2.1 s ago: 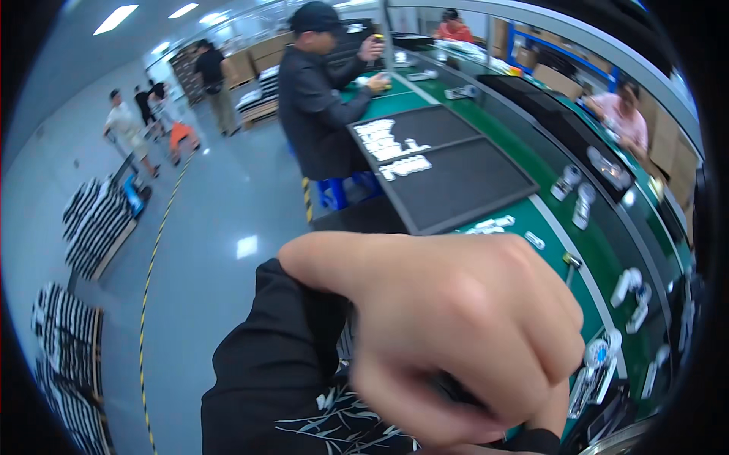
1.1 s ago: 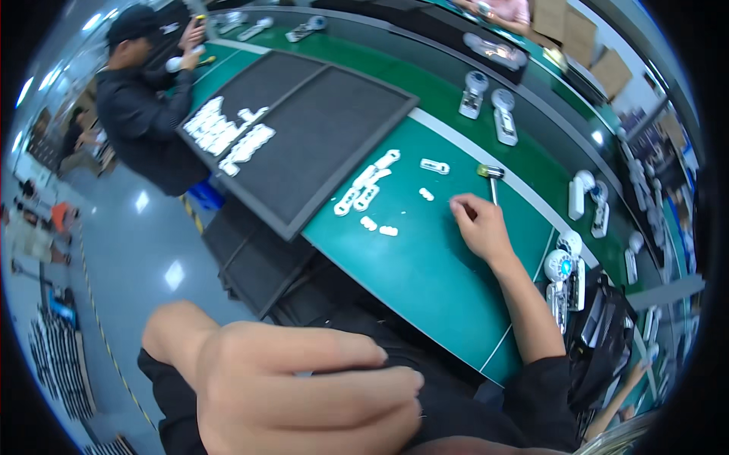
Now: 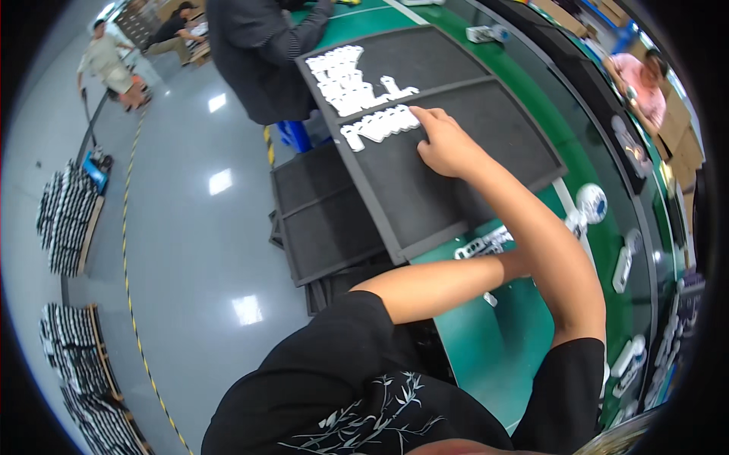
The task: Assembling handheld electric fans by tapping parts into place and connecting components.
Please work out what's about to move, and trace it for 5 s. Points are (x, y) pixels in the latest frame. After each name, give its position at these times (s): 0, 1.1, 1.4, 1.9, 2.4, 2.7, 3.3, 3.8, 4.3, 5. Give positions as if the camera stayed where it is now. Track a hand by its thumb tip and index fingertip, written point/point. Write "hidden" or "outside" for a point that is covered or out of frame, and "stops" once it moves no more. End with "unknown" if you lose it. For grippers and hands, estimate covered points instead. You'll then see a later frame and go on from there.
mallet with yellow tip and black grip: (582, 338) (582, 338) (582, 338) (582, 338) (582, 338) (584, 325) (579, 317) (588, 349) (559, 336) (547, 339)
white handheld fan with blue center: (583, 214) (578, 210) (598, 258) (593, 271) (588, 253) (579, 239) (584, 245) (579, 253) (556, 229) (639, 258)
small white plastic cover plate: (408, 116) (569, 249) (586, 329) (585, 303) (569, 276) (571, 260) (582, 265) (574, 279) (555, 260) hidden
left hand: (579, 248)/(578, 239) (570, 250)/(575, 232) (570, 296)/(577, 260) (560, 312)/(577, 265) (565, 299)/(578, 261) (570, 284)/(575, 254) (570, 302)/(584, 269) (566, 302)/(580, 274) (566, 239)/(568, 248) (575, 263)/(572, 263)
right hand: (431, 132)/(423, 112) (565, 227)/(557, 214) (599, 307)/(592, 294) (587, 309)/(595, 286) (571, 302)/(584, 295) (579, 305)/(581, 307) (578, 327)/(558, 339) (586, 332)/(566, 339) (560, 314)/(557, 318) (562, 295)/(565, 283)

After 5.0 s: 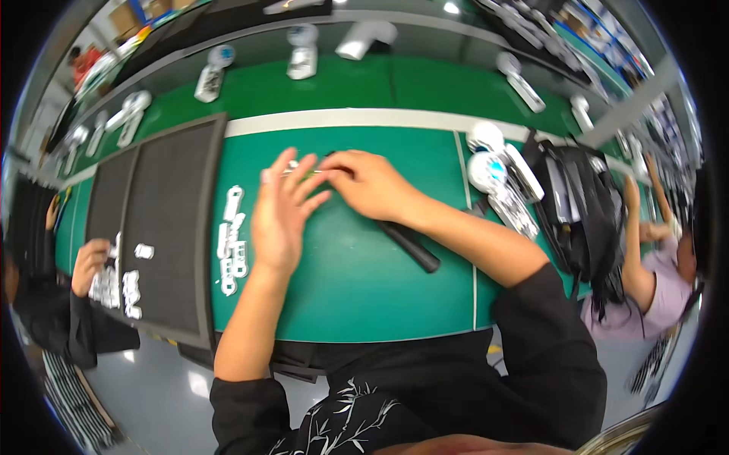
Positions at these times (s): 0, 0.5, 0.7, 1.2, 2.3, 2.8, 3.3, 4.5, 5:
mallet with yellow tip and black grip: (382, 222) (382, 222) (382, 222) (382, 222) (382, 222) (382, 222) (382, 222) (382, 163) (338, 175)
white handheld fan with blue center: (214, 72) (214, 72) (229, 65) (190, 156) (220, 148) (224, 151) (229, 155) (221, 165) (217, 163)
small white plastic cover plate: (145, 251) (145, 251) (145, 251) (145, 251) (268, 123) (284, 156) (266, 170) (262, 172) (250, 163)
left hand: (263, 170)/(294, 152) (251, 176)/(249, 156) (273, 172)/(254, 152) (217, 155)/(226, 147) (286, 155)/(263, 128) (304, 183)/(261, 146) (299, 185)/(269, 156) (287, 198)/(267, 159) (262, 171)/(259, 158)
right hand: (332, 174)/(327, 160) (238, 121)/(261, 96) (215, 95)/(247, 72) (237, 136)/(241, 118) (242, 125)/(234, 108) (281, 156)/(278, 127) (280, 176)/(280, 153) (329, 202)/(356, 222) (316, 158)/(339, 188)

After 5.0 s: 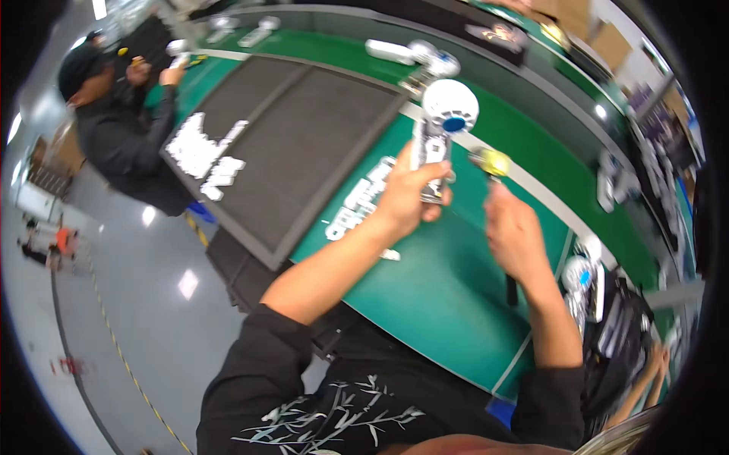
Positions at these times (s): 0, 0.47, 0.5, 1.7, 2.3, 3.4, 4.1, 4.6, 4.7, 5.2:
mallet with yellow tip and black grip: (500, 210) hidden hidden (489, 227) (489, 227) (489, 227) (489, 227) (489, 227) (489, 227) (512, 216)
white handheld fan with blue center: (440, 136) (478, 166) (474, 162) (624, 199) stops
white handheld fan with blue center: (427, 74) (427, 74) (427, 74) (429, 152) (438, 158) (422, 162) (447, 127) (456, 127) (461, 130) (434, 120)
small white plastic cover plate: (434, 151) (474, 190) (469, 183) hidden hidden hidden hidden hidden hidden hidden
small white plastic cover plate: hidden hidden hidden (229, 166) (229, 166) (451, 91) (511, 149) (461, 170) (458, 165) (426, 144)
left hand: (444, 165)/(441, 152) (460, 169)/(488, 180) (455, 166)/(479, 174) (438, 151)/(444, 149) (469, 175)/(474, 176) (453, 163)/(454, 158) (455, 175)/(437, 131) (457, 184)/(427, 123) (456, 184)/(430, 126) (439, 163)/(425, 130)
right hand: (493, 187)/(488, 220) (456, 212)/(449, 224) (465, 200)/(459, 214) (463, 118)/(466, 137) (264, 173)/(255, 159) (461, 90)/(448, 91) (528, 135)/(504, 117) (453, 173)/(459, 146) (451, 173)/(461, 144) (487, 188)/(494, 189)

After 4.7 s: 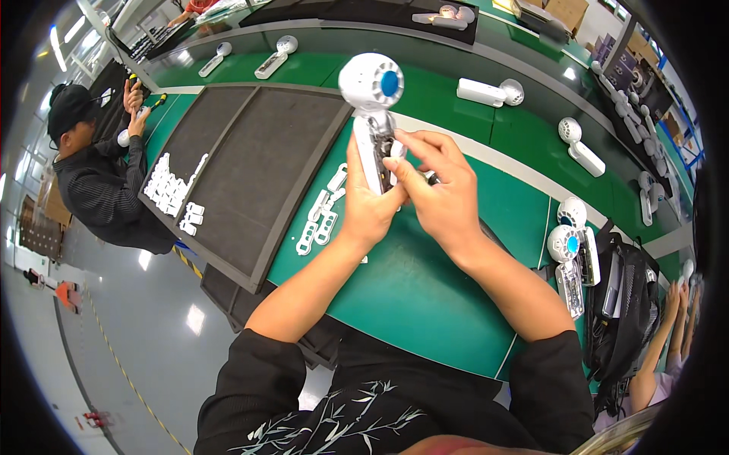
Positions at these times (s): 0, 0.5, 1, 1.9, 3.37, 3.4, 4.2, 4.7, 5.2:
mallet with yellow tip and black grip: (484, 230) (474, 194) (491, 205) (494, 188) hidden hidden (435, 199) stops
white handheld fan with blue center: (375, 122) (339, 121) (379, 130) (383, 130) (412, 148) (433, 153) (401, 151) (485, 96) (488, 97)
white handheld fan with gray center: (276, 57) (276, 57) (276, 57) (276, 57) (276, 57) (276, 57) (276, 57) (276, 57) (373, 59)
small white plastic cover plate: (395, 156) (363, 142) (389, 156) (378, 151) (402, 169) (410, 179) (413, 185) hidden hidden
left hand: (406, 174)/(369, 123) (382, 157)/(366, 128) (403, 182)/(397, 147) (390, 163)/(388, 138) (394, 160)/(401, 147) (408, 179)/(416, 161) (394, 168)/(415, 166) (394, 162)/(405, 143) (384, 158)/(392, 144)
right hand: (396, 165)/(402, 134) (443, 171)/(453, 171) (435, 203)/(438, 187) (466, 159)/(466, 173) (432, 162)/(447, 149) (440, 155)/(451, 143) (404, 193)/(415, 170) (480, 108)/(492, 110) (395, 85)/(420, 86)

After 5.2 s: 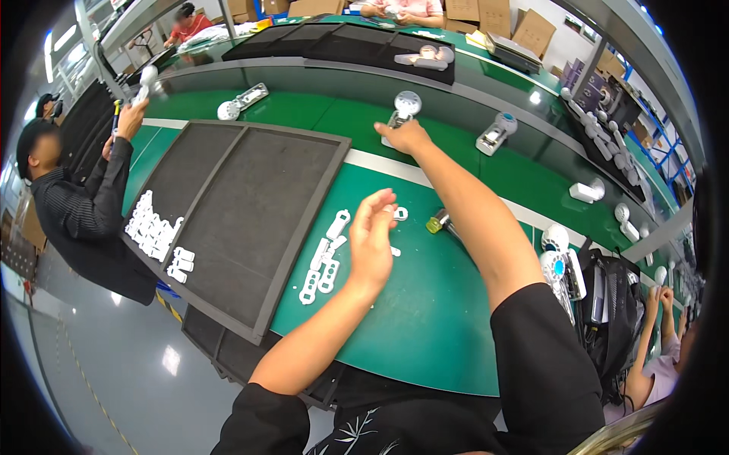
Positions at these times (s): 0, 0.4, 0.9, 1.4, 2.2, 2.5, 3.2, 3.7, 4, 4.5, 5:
mallet with yellow tip and black grip: (451, 230) (451, 230) (451, 230) (451, 230) (451, 230) (451, 230) (451, 230) (451, 230) (481, 255) (490, 246) (473, 265)
white handheld fan with gray center: (401, 116) (323, 176) (344, 205) (351, 197) (433, 197) (484, 205) (476, 209) (467, 205) (439, 198) (430, 200) (422, 199)
small white plastic cover plate: hidden (182, 254) (182, 254) (197, 249) (462, 240) (475, 235) (460, 239) (436, 233) (401, 212) (418, 217) (413, 218)
left hand: (387, 206)/(392, 191) (377, 188)/(370, 182) (427, 197)/(417, 183) (428, 200)/(409, 181) (419, 227)/(405, 192) (439, 258)/(412, 198) (442, 259)/(416, 204) (427, 244)/(407, 200) (406, 224)/(391, 194) (423, 238)/(413, 199) (421, 234)/(415, 199)
right hand: (385, 130)/(407, 129) (397, 169)/(408, 175) (218, 246)/(199, 231) (212, 253)/(212, 243) (454, 217)/(437, 206) (457, 232)/(462, 215) (432, 249)/(447, 232) (424, 254)/(438, 228) (452, 237)/(464, 230) (471, 251)/(462, 260) (451, 245)/(454, 251)

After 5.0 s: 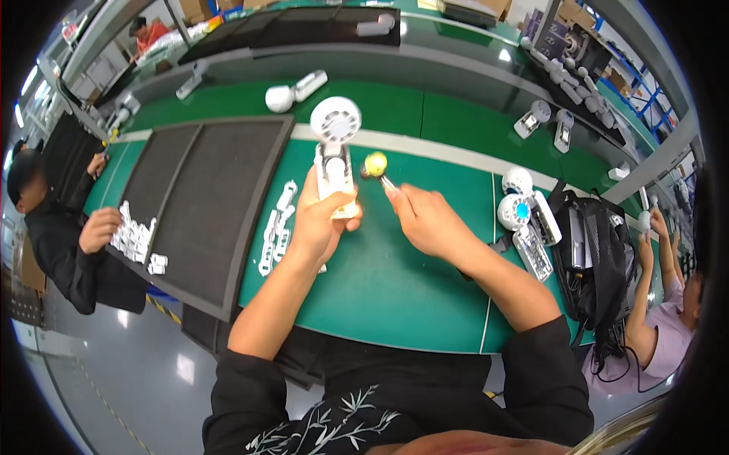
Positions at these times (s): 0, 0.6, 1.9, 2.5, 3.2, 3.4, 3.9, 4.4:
mallet with yellow tip and black grip: (416, 216) (434, 229) stops
white handheld fan with gray center: (335, 156) (373, 149) (472, 119) stops
white handheld fan with blue center: (525, 234) (525, 234) (525, 234) (520, 226) (394, 136) (382, 138) (389, 144) (368, 147)
small white plastic cover plate: hidden hidden hidden hidden (167, 255) (167, 255) (177, 244) (344, 158)
left hand: (354, 192)/(346, 160) (363, 153)/(370, 151) unknown
right hand: (392, 199)/(399, 205) (386, 320)/(380, 311) (406, 302)/(406, 298) (505, 240)/(522, 226) (230, 210)/(218, 187) (186, 255)/(175, 243) (181, 242)/(179, 235) (332, 144)/(326, 146)

